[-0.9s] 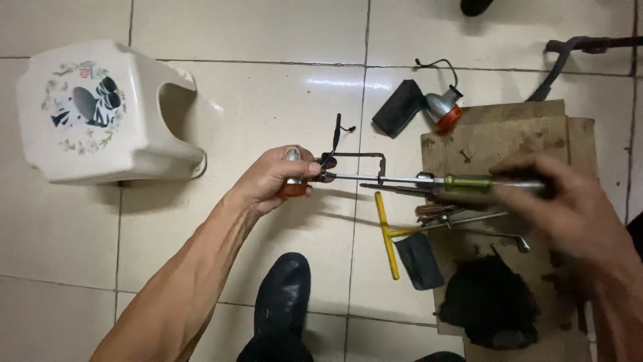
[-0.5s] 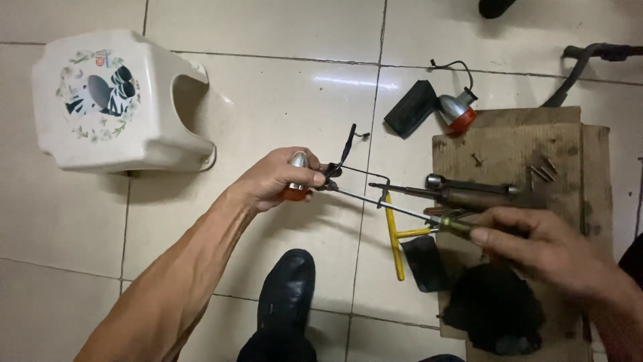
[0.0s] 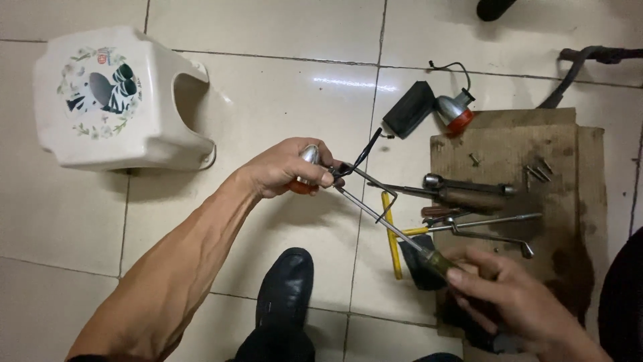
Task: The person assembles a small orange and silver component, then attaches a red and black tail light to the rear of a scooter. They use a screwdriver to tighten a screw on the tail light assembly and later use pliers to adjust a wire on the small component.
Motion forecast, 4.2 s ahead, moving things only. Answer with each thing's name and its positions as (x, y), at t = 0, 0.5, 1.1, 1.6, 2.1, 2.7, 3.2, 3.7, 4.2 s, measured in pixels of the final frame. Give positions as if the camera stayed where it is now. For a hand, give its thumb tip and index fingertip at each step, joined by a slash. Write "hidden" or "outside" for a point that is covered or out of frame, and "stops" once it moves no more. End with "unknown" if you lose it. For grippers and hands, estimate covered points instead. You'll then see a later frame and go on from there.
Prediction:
silver and orange turn signal with black bracket: (309, 169) (316, 178) (312, 181) (315, 186) (320, 190) (316, 188) (314, 193) (320, 181) (318, 184)
long screwdriver with green and black handle: (419, 249) (428, 258) (427, 252) (432, 260) (436, 271) (428, 276) (428, 277) (432, 269) (430, 269)
left hand: (329, 183)/(327, 167) (336, 191)/(337, 178) (333, 194)/(336, 179) (335, 201)/(338, 187) (340, 209)/(343, 195) (333, 207)/(337, 193) (334, 209)/(339, 196) (339, 202)/(344, 188) (340, 201)/(343, 187)
right hand: (448, 278)/(434, 266) (460, 281)/(453, 279) (452, 288)/(459, 265) (456, 292)/(455, 266) (462, 305)/(461, 279) (458, 303)/(445, 288) (458, 301)/(446, 301) (463, 306)/(462, 297) (459, 307)/(460, 289)

